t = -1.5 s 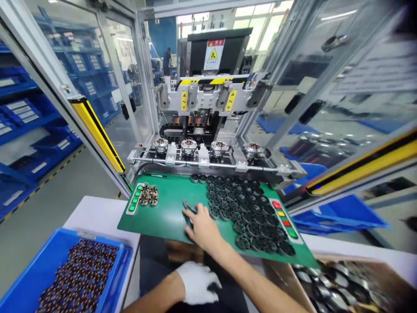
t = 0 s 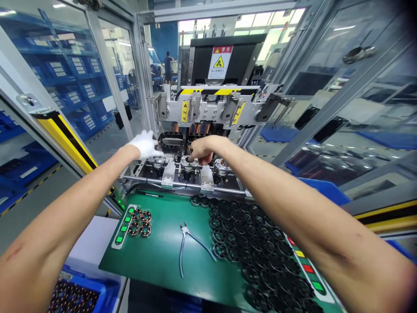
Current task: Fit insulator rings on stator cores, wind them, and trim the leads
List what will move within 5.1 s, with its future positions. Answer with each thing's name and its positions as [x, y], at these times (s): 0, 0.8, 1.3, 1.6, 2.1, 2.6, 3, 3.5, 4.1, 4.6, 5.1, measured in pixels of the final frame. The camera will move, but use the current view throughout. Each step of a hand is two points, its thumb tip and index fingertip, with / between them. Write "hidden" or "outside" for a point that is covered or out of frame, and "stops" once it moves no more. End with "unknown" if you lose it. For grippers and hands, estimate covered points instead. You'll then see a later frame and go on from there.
copper-wound stator: [156, 146] [128, 247] hidden hidden hidden hidden [133, 241] stops
copper-wound stator: [190, 153] [146, 240] stops
copper-wound stator: [222, 163] [222, 163] [222, 163] [225, 160] [222, 162] [230, 185] [147, 272] [152, 253] stops
copper-wound stator: [262, 168] [262, 168] [262, 168] [263, 163] [255, 166] [271, 155] [197, 271] [168, 239] stops
unwound stator core with black insulators: hidden hidden hidden hidden hidden hidden hidden hidden [225, 256] outside [144, 303]
unwound stator core with black insulators: hidden hidden hidden hidden hidden hidden hidden hidden [242, 262] outside outside
left hand: [164, 154]/[155, 148] [124, 256]/[129, 242] [213, 178]/[211, 164] [229, 168]/[223, 159] [230, 171]/[224, 163] [240, 202]/[227, 200] [146, 284]/[147, 285] [157, 266]/[158, 256] [220, 255]/[219, 254] outside/[218, 295] [153, 303]/[144, 274]
right hand: [183, 161]/[187, 157] [161, 263]/[158, 249] [279, 171]/[277, 164] [266, 174]/[267, 167] [257, 181]/[259, 178] [270, 166]/[272, 168] [203, 289]/[205, 294] [195, 302]/[188, 282] [236, 261]/[236, 263] outside outside/[217, 296]

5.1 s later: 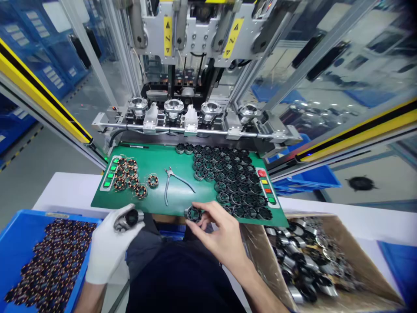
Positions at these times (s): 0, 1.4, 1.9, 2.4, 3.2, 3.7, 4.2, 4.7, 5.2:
unwound stator core with black insulators: [130, 219] [155, 212] [173, 161] [214, 93] [215, 95] [210, 106] stops
unwound stator core with black insulators: [194, 214] [184, 208] [238, 136] [257, 98] [254, 99] [249, 109] stops
unwound stator core with black insulators: hidden hidden hidden hidden hidden hidden [199, 175] [150, 207] [155, 208]
unwound stator core with black insulators: hidden hidden hidden hidden hidden hidden [213, 175] [198, 202] [187, 205]
left hand: [139, 220]/[131, 205] [158, 211]/[156, 200] [178, 170]/[174, 154] [215, 100]/[217, 90] [213, 107]/[215, 95] [220, 138]/[217, 133] [196, 178]/[199, 179] [158, 207]/[155, 195] [159, 209]/[156, 200]
right hand: [189, 218]/[190, 205] [180, 210]/[181, 201] [235, 145]/[237, 133] [254, 106]/[251, 97] [254, 108]/[247, 98] [249, 129]/[243, 123] [210, 178]/[213, 180] [192, 208]/[193, 193] [182, 209]/[185, 201]

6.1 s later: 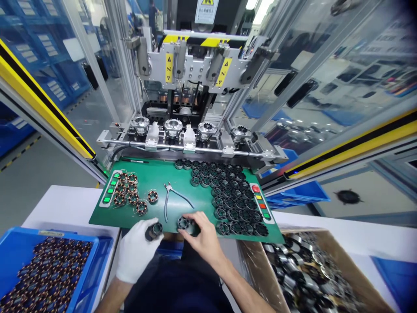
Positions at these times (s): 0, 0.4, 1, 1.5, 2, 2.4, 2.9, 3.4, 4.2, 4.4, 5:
copper-wound stator: [152, 197] [152, 197] [152, 197] [152, 197] [152, 197] [152, 197] [152, 197] [152, 197] [155, 196] [155, 226] [192, 295]
unwound stator core with black insulators: [154, 231] [123, 130] [135, 115] [137, 116] [140, 124] [140, 129] [138, 128] [138, 122] [138, 122] [138, 122] hidden
unwound stator core with black insulators: [186, 224] [183, 136] [172, 120] [172, 120] [172, 124] [169, 127] [170, 129] [171, 124] [171, 124] [171, 124] hidden
left hand: [156, 234]/[157, 223] [133, 136]/[125, 123] [137, 124]/[139, 115] [137, 125]/[141, 117] [140, 129]/[143, 114] [140, 133]/[139, 122] [139, 131]/[139, 123] [125, 170]/[114, 149] [156, 200]/[154, 201] [169, 232]/[153, 210] [174, 295]/[181, 270]
right hand: [181, 228]/[182, 222] [181, 144]/[177, 133] [168, 123]/[170, 119] [174, 127]/[169, 121] [172, 130]/[168, 123] [168, 137]/[168, 124] [165, 136]/[166, 125] [207, 129]/[211, 120] [270, 221]/[274, 214] [269, 221]/[268, 215] [190, 306]/[186, 270]

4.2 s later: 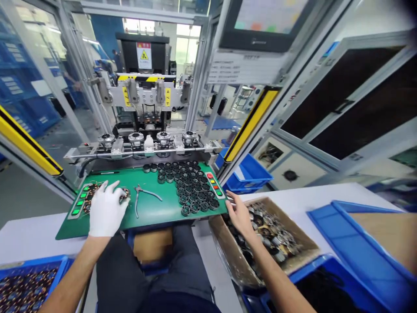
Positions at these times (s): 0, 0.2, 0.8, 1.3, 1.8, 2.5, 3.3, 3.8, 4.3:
copper-wound stator: [124, 196] [119, 211] [158, 266] [158, 253] [159, 249] [165, 255] [148, 262] [148, 262] [152, 270]
left hand: [124, 197]/[123, 199] [130, 211]/[115, 196] [144, 273]/[148, 246] [147, 274]/[151, 278] [157, 252]/[155, 256] [152, 257]/[146, 250] [158, 259]/[148, 248] [158, 259]/[151, 250] [156, 265]/[157, 255]
right hand: [221, 198]/[224, 192] [219, 197]/[219, 194] [155, 272]/[153, 248] [158, 255]/[160, 236] [162, 251]/[161, 233] [166, 259]/[163, 234] [163, 250]/[167, 244] [159, 252]/[161, 253] [154, 259]/[157, 262]

